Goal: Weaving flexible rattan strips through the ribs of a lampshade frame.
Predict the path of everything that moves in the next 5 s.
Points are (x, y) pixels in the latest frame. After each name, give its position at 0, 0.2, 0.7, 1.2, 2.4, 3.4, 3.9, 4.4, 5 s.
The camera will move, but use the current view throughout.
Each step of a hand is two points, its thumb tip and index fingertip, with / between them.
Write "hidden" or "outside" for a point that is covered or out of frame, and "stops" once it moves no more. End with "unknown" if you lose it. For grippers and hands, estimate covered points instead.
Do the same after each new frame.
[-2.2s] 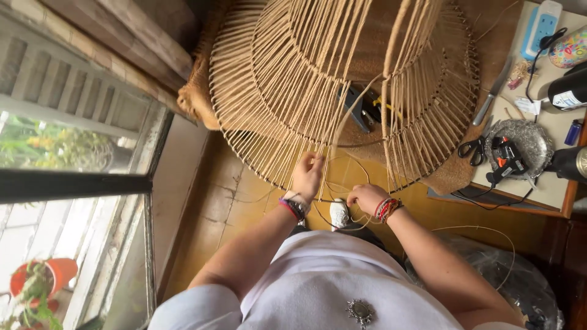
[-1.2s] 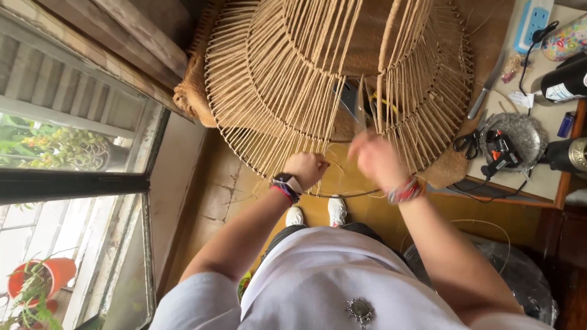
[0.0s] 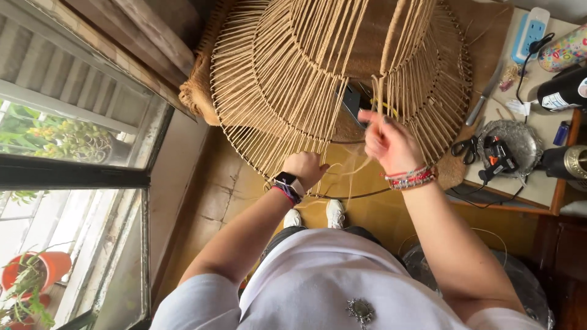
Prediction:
long tan rattan strip: (356, 169) (345, 174) (353, 161) (351, 174) (327, 165) (334, 149) (343, 146) (355, 207) (340, 187)
left hand: (331, 169)/(318, 174) (339, 158)/(328, 179) (332, 165)/(322, 177) (330, 169)/(319, 174) (317, 155)/(324, 161) (329, 147)/(340, 147) (346, 148)/(348, 151) (328, 170)/(334, 180) (333, 189)/(334, 193)
right hand: (371, 137)/(360, 137) (350, 210)/(350, 215) (356, 187)/(355, 194) (353, 160)/(343, 162) (352, 77)/(342, 75) (347, 133)/(342, 134) (342, 122)/(342, 119) (379, 171)/(369, 169) (353, 200)/(350, 208)

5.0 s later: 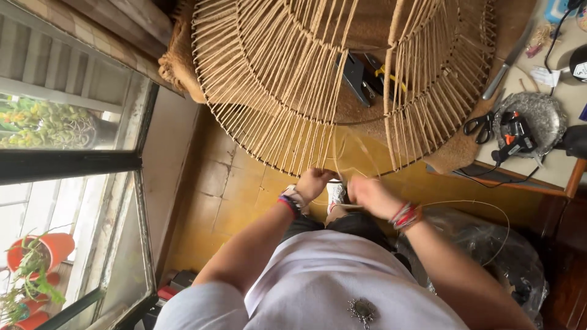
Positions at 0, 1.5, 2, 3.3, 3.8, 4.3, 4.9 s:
long tan rattan strip: (341, 172) (351, 188) (349, 190) (345, 180) (326, 183) (321, 179) (325, 182)
left hand: (333, 173)/(334, 178) (337, 165)/(344, 185) (340, 166)/(345, 182) (337, 169)/(343, 181) (316, 173)/(318, 171) (322, 182)/(329, 185) (320, 177)/(324, 178)
right hand: (354, 189)/(351, 197) (354, 198)/(350, 207) (356, 193)/(352, 200) (361, 181)/(358, 184) (361, 172)/(361, 185) (342, 169)/(333, 170) (338, 176)/(334, 176)

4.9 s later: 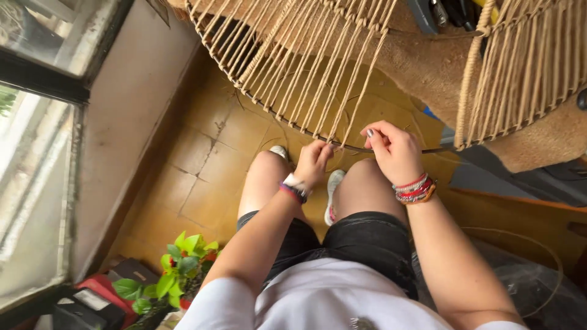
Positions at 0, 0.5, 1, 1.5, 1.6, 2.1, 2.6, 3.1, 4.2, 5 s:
long tan rattan strip: (341, 148) (376, 154) (352, 207) (358, 185) (358, 183) (364, 168) (344, 196) (362, 187) (352, 208) (370, 185)
left hand: (331, 145)/(337, 147) (335, 135)/(328, 123) (353, 176)/(340, 200) (351, 189)/(340, 197) (343, 184)/(330, 185) (346, 184)/(327, 185) (356, 190)/(337, 201) (351, 183)/(338, 202) (350, 181)/(339, 193) (342, 184)/(340, 181)
right hand: (370, 132)/(362, 133) (373, 165)/(369, 161) (366, 226)/(361, 230) (360, 210)/(356, 202) (383, 197)/(371, 184) (385, 200)/(372, 184) (359, 220)/(349, 216) (368, 214)/(366, 213) (366, 222)/(365, 228) (371, 221)/(365, 212)

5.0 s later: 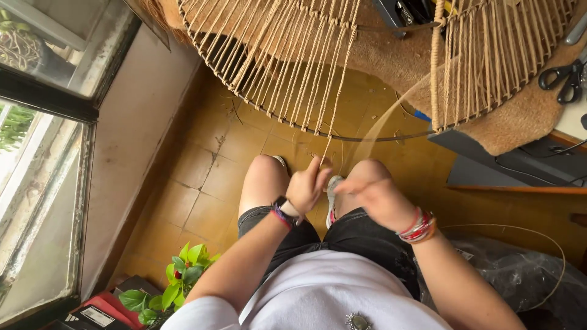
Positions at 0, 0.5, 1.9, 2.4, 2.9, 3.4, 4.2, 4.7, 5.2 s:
long tan rattan strip: (353, 165) (330, 114) (379, 48) (364, 102) (369, 83) (366, 47) (362, 69) (377, 82) (389, 87)
left hand: (329, 169)/(328, 166) (332, 93)/(326, 101) (361, 70)/(356, 78) (360, 85)/(347, 108) (351, 96)/(340, 106) (349, 111)/(333, 109) (338, 86)/(330, 102) (344, 109)/(330, 100) (348, 109)/(329, 72)
right hand: (354, 193)/(348, 185) (344, 113)/(337, 113) outside (371, 156)/(363, 157) (380, 108)/(365, 108) outside (379, 94)/(361, 100) outside outside

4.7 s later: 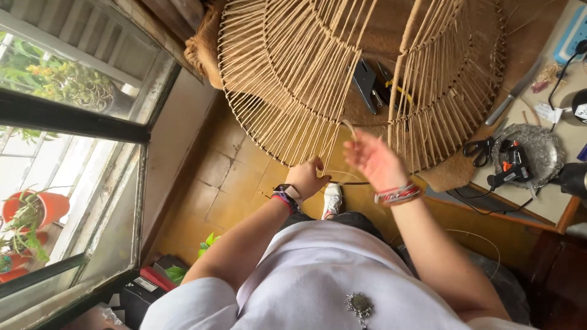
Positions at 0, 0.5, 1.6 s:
long tan rattan strip: (347, 174) (352, 180) (360, 153)
left hand: (330, 178)/(323, 170) (331, 182)/(322, 159) (359, 141)/(352, 130)
right hand: (367, 145)/(350, 142) (370, 131)/(353, 132) (343, 110)/(343, 106)

